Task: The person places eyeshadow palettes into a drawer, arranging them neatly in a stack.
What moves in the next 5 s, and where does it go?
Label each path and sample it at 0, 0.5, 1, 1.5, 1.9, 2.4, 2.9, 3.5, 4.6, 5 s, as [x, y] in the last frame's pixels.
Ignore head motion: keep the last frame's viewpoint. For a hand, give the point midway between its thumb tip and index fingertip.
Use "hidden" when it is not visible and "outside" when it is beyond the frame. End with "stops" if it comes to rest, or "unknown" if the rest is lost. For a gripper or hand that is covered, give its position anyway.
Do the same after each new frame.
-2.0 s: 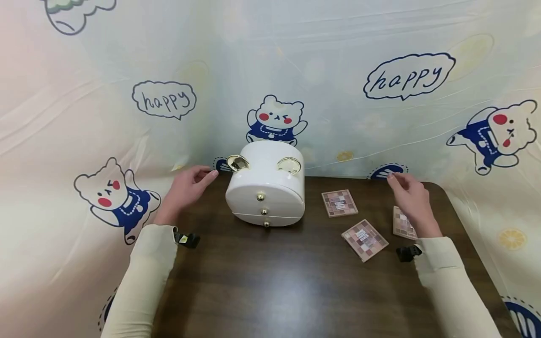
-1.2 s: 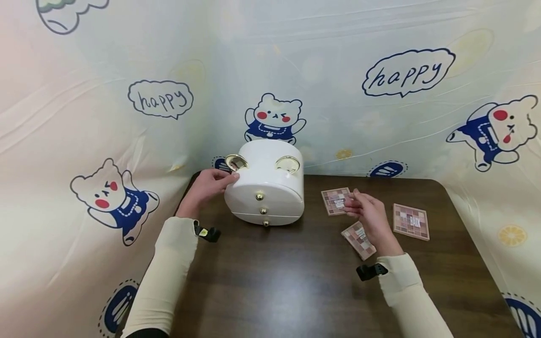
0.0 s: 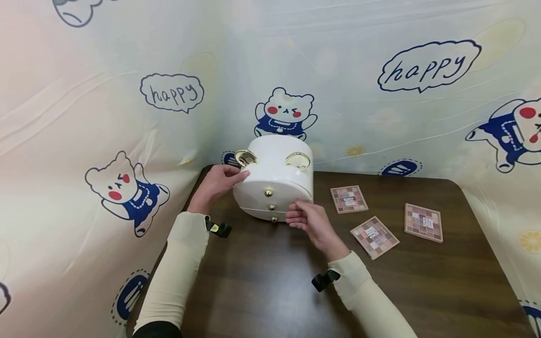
white drawer with gold knob: [270, 191] [270, 191] [270, 190] [271, 191] [270, 197] [269, 203] [268, 211] [267, 215] stops
right hand: [285, 205] [262, 201] [259, 194] [260, 199] [258, 207] [257, 217] [256, 228] [254, 235] [265, 247] [289, 249]

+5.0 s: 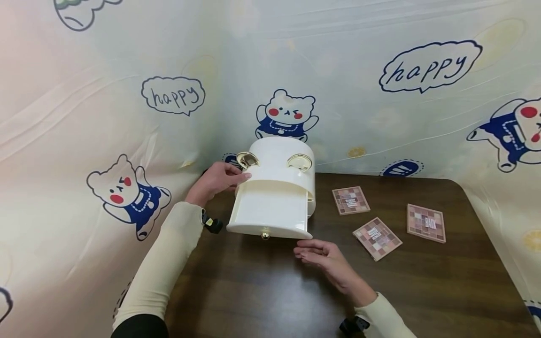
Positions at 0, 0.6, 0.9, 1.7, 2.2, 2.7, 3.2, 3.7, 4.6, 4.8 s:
pink eyeshadow palette: [377, 238] [377, 238] [377, 238] [377, 238] [375, 238] [377, 237] [383, 234] [377, 225] [345, 205] [336, 204]
right hand: [292, 251] [335, 242] [352, 239] [376, 246] [375, 249] [379, 246] [386, 242] [382, 233] [352, 212] [344, 212]

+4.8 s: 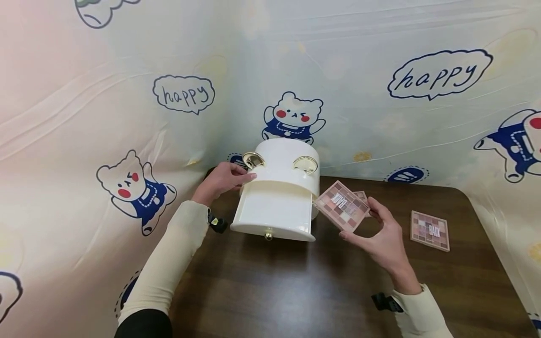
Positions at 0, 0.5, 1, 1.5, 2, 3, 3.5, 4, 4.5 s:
pink eyeshadow palette: [342, 207] [314, 207] [294, 206] [279, 203] [271, 204] stops
right hand: [349, 215] [322, 214] [301, 209] [283, 208] [270, 207] [288, 196] [320, 196] [353, 196] [377, 203]

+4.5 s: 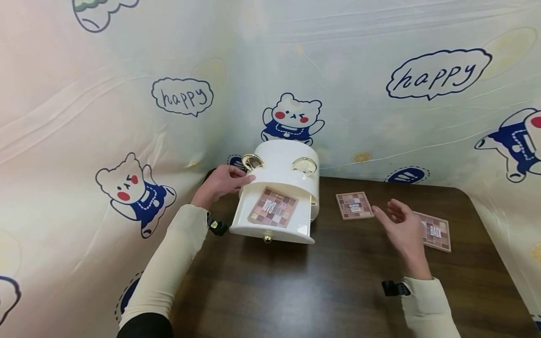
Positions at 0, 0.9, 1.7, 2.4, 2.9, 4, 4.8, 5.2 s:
pink eyeshadow palette: [434, 232] [434, 232] [434, 232] [433, 229] [431, 227] [414, 204] [393, 188] [372, 184]
right hand: [377, 203] [407, 223] [421, 237] [425, 238] [424, 238] [408, 211] [387, 198] [368, 193]

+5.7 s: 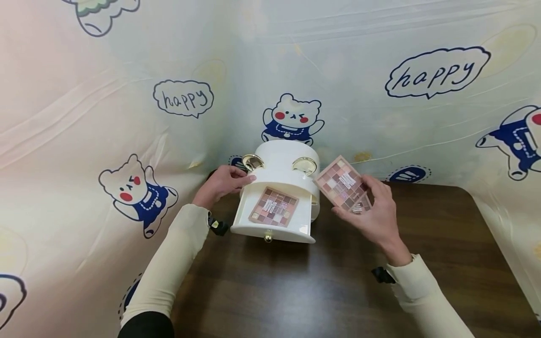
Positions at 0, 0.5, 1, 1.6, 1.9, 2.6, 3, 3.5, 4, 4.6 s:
pink eyeshadow palette: [341, 184] [320, 191] [299, 200] [283, 206] [276, 205] [272, 206] stops
right hand: [341, 193] [320, 198] [301, 207] [285, 209] [276, 207] [268, 208] [284, 191] [328, 177] [351, 180] [359, 189]

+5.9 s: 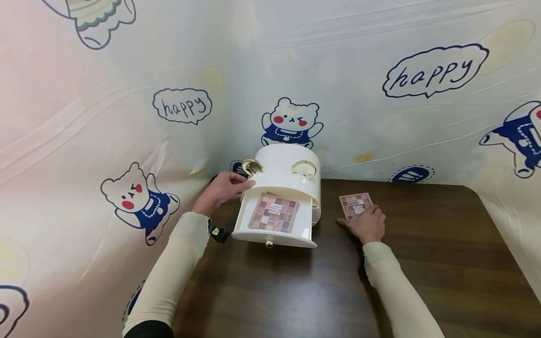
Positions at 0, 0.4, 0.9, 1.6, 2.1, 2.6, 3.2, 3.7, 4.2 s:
pink eyeshadow palette: [357, 206] [357, 206] [360, 205] [363, 196] [364, 188] [357, 182] [335, 178] [300, 183] [278, 203]
right hand: [351, 213] [353, 215] [357, 213] [361, 203] [363, 195] [355, 189] [332, 187] [306, 192] [287, 206]

